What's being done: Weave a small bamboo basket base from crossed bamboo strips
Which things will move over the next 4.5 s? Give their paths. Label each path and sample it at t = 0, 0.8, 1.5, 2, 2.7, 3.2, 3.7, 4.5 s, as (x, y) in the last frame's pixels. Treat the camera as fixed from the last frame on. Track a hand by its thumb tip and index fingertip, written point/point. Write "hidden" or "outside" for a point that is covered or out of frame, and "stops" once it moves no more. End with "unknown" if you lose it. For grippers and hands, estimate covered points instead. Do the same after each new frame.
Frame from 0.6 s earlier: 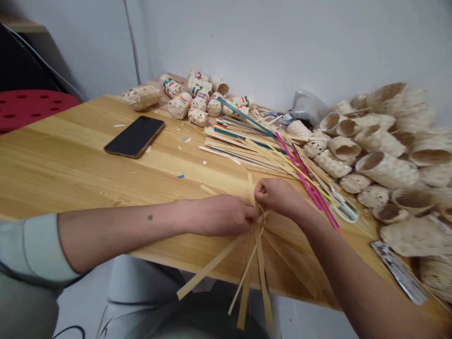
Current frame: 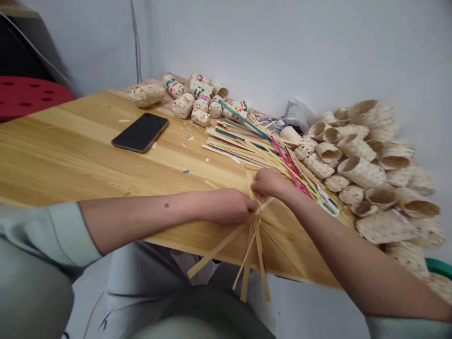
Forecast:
right hand: (258, 190)/(258, 197) (255, 186)/(253, 194) (249, 187)/(248, 190) (262, 198)/(254, 191) (251, 204)/(249, 194) (251, 203)/(246, 188) (251, 203)/(246, 188) (253, 204)/(248, 191)

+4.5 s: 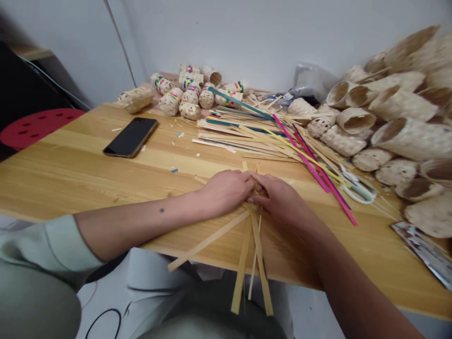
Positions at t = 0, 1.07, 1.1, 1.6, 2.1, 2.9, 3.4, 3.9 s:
left hand: (248, 193)/(245, 190) (248, 192)/(243, 190) (248, 192)/(242, 190) (253, 196)/(244, 196) (251, 201)/(244, 197) (249, 201)/(246, 201) (246, 212)/(248, 204) (246, 211)/(248, 204)
right hand: (250, 198)/(245, 184) (267, 223)/(260, 203) (267, 223)/(260, 204) (267, 221)/(256, 193) (266, 220)/(254, 201) (265, 221)/(264, 215) (266, 221)/(258, 208) (266, 218)/(261, 207)

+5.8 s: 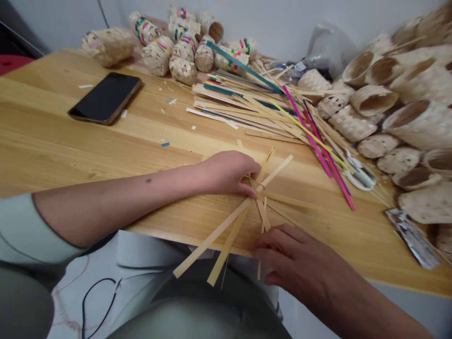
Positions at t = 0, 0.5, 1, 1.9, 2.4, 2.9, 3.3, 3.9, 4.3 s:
left hand: (254, 196)/(249, 182) (257, 198)/(249, 181) (254, 187)/(251, 182) (257, 197)/(250, 181) (248, 204)/(252, 183) stops
right hand: (266, 263)/(260, 269) (255, 251)/(242, 255) (240, 208)/(231, 215) (266, 227)/(257, 223) (245, 253)/(246, 233) (238, 246)/(229, 235) (247, 246)/(239, 239) (255, 256)/(246, 253) (267, 249)/(257, 246)

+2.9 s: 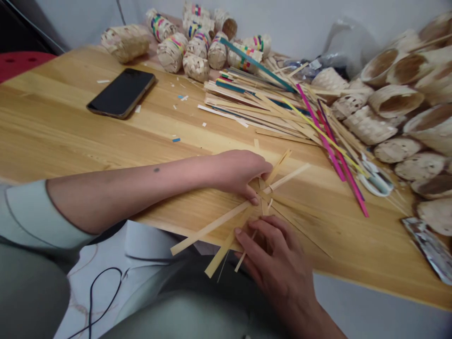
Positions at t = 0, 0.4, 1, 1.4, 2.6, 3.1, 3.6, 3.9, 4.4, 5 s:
right hand: (245, 245)/(236, 233) (255, 246)/(246, 238) (263, 257)/(254, 253) (276, 250)/(265, 246) (273, 172)/(273, 177) (272, 175)/(270, 178) (272, 176)/(270, 179) (280, 181)/(272, 175) (268, 205)/(270, 186) (259, 202)/(265, 181)

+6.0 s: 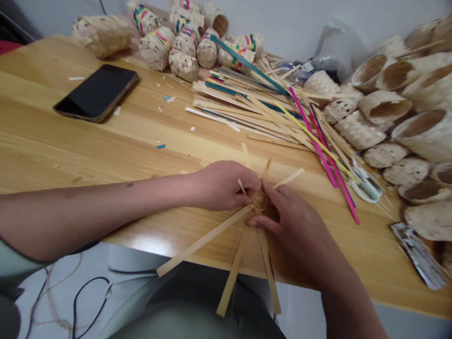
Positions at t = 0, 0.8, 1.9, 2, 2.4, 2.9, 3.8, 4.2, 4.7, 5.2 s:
left hand: (247, 199)/(240, 200) (246, 199)/(243, 203) (231, 168)/(231, 176) (231, 168)/(231, 176) (233, 171)/(230, 176) (199, 241)/(189, 228) (168, 237)/(144, 257) (164, 236)/(131, 256) (171, 209)/(160, 243) (189, 196)/(174, 209)
right hand: (249, 215)/(259, 182) (250, 215)/(258, 186) (254, 205)/(254, 199) (254, 205)/(254, 199) (255, 204)/(256, 198) (260, 206)/(257, 211) (252, 204)/(257, 210) stops

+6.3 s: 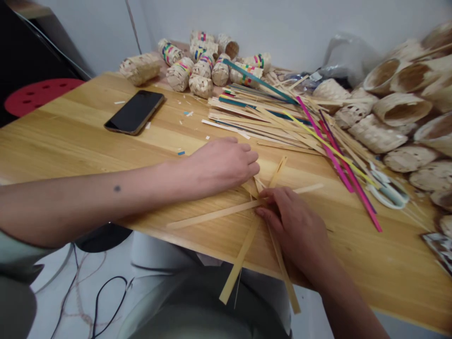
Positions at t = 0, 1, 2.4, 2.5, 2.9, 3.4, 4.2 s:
left hand: (248, 169)/(243, 173) (266, 168)/(261, 169) (255, 203)/(256, 194) (255, 205)/(258, 196) (251, 207)/(258, 199) (250, 209)/(257, 202) (250, 211)/(256, 205)
right hand: (262, 206)/(262, 200) (262, 206)/(261, 188) (262, 208)/(256, 197) (262, 208)/(257, 198) (261, 207)/(259, 198) (260, 208)/(260, 193) (262, 206)/(268, 180)

